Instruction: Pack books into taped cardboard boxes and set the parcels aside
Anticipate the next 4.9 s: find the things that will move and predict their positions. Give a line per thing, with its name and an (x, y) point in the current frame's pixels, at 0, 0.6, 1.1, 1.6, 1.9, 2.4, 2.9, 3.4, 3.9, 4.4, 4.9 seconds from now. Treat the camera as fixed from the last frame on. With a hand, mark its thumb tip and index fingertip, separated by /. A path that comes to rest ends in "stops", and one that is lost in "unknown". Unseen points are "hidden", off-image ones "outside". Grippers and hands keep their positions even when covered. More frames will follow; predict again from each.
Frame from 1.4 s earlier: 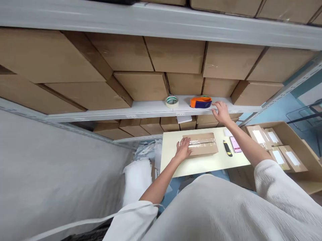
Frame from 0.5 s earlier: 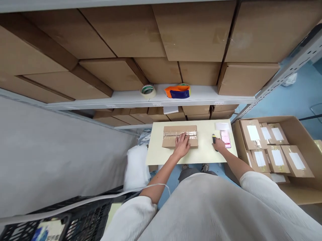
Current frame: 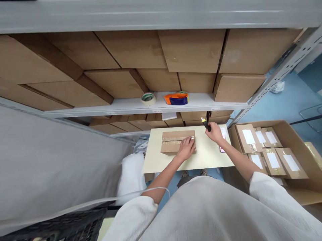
black and yellow utility knife: (206, 125) (197, 99) (202, 101) stops
white shipping label: (218, 131) (218, 131) (218, 131) (218, 131) (218, 131) (217, 131) (219, 129) (219, 129) (212, 125) (202, 126) (192, 131)
left hand: (193, 147)/(195, 140) (196, 148)/(197, 140) (199, 146)/(201, 139) (202, 148)/(201, 141) (202, 147)/(203, 143) (208, 143)/(211, 140) (218, 130)/(216, 129) (215, 131)/(216, 128) (205, 126)/(205, 121) (202, 128)/(199, 122) (186, 132)/(183, 126)
right hand: (208, 129)/(207, 126) (201, 102)/(200, 100) (218, 127)/(215, 125) (222, 136)/(221, 134) (216, 132)/(218, 131) (217, 131)/(217, 131) (221, 129)/(220, 129) (224, 129)/(224, 129) (231, 129)/(231, 129) (225, 131)/(224, 126) (197, 132)/(197, 132)

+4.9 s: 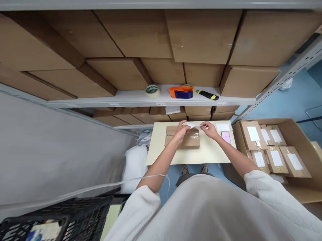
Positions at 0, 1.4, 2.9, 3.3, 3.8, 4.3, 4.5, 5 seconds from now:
small taped cardboard box: (182, 137) (182, 137) (182, 137) (183, 137) (201, 136) (251, 153) (272, 161) (306, 159)
white shipping label: (195, 126) (183, 134) (183, 135) (184, 134) (202, 133) (252, 149) (274, 157) (307, 156)
left hand: (189, 127)/(187, 120) (172, 135)/(173, 130) (170, 139)/(171, 133) (171, 138)/(168, 130) (188, 136)/(186, 126) (238, 148)/(239, 136) (259, 155)/(261, 141) (287, 149)/(297, 137)
right hand: (201, 126)/(201, 126) (187, 134)/(188, 129) (192, 134)/(193, 133) (197, 136)/(200, 133) (218, 142)/(221, 136) (274, 166)/(278, 160) (298, 179)/(303, 174) outside

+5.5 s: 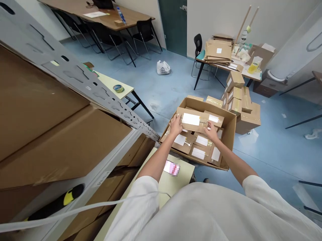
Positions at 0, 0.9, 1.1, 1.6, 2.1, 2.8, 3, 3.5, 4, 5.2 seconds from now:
white shipping label: (191, 119) (185, 122) stops
left hand: (181, 125)/(181, 115) (181, 133)/(182, 129) (182, 135)/(182, 130) (190, 153)/(188, 144) (182, 187)/(177, 177) outside outside outside unknown
right hand: (205, 127)/(207, 121) (195, 135)/(194, 129) (197, 136)/(195, 131) (203, 149)/(199, 145) (193, 172)/(187, 170) outside outside outside unknown

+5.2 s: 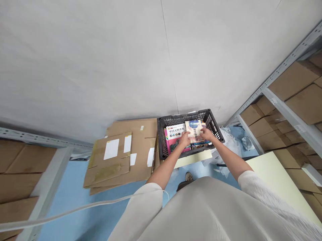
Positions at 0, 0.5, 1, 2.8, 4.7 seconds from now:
cream book with blue and red cover: (195, 130) (195, 129) (227, 128) (271, 174) (278, 178)
left hand: (189, 139)/(191, 133) (188, 135)/(190, 128) (217, 136)/(221, 129) (261, 176)/(267, 176) (267, 183)/(268, 178)
right hand: (200, 134)/(200, 131) (202, 130)/(203, 129) (235, 134)/(236, 129) (263, 187)/(263, 181) (275, 182)/(275, 184)

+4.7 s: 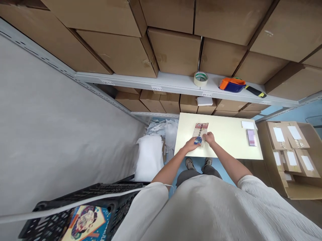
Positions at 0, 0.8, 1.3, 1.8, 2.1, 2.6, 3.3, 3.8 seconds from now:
cream book with blue and red cover: (200, 134) (192, 132) (200, 131) (193, 129) (193, 129) (187, 125) (186, 123) (186, 122)
left hand: (200, 144)/(198, 137) (186, 140)/(187, 134) (195, 138)/(196, 133) unknown
right hand: (203, 134)/(204, 134) (200, 139)/(199, 136) (202, 134)/(204, 134) (196, 139)/(195, 137) (199, 143)/(197, 139) (194, 142)/(192, 135) (195, 137)/(192, 132) (240, 117)/(239, 113)

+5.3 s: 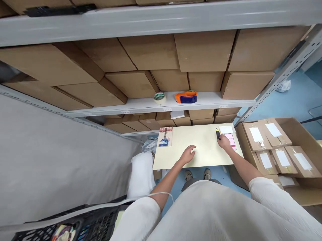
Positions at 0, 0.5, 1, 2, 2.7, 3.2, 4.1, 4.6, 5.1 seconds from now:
black and yellow utility knife: (218, 135) (221, 140) (221, 143) (221, 143) (221, 143) (221, 143) (221, 143) hidden hidden
orange and blue tape dispenser: (186, 98) (186, 98) (186, 98) (191, 107) (211, 134) (212, 136) (211, 138) (211, 138) hidden
left hand: (193, 152)/(197, 147) (191, 156)/(194, 152) (190, 151)/(193, 147) (185, 149)/(189, 146) (190, 156)/(194, 153) (188, 157)/(191, 154) (151, 184)/(151, 177) (142, 189)/(141, 182) (140, 171)/(140, 167)
right hand: (219, 139)/(219, 138) (221, 145)/(221, 142) (214, 125)/(214, 123) (200, 114)/(198, 109) (211, 139)/(212, 137) (210, 140)/(211, 138) (159, 158)/(160, 157) (143, 165)/(145, 163) (140, 154)/(140, 153)

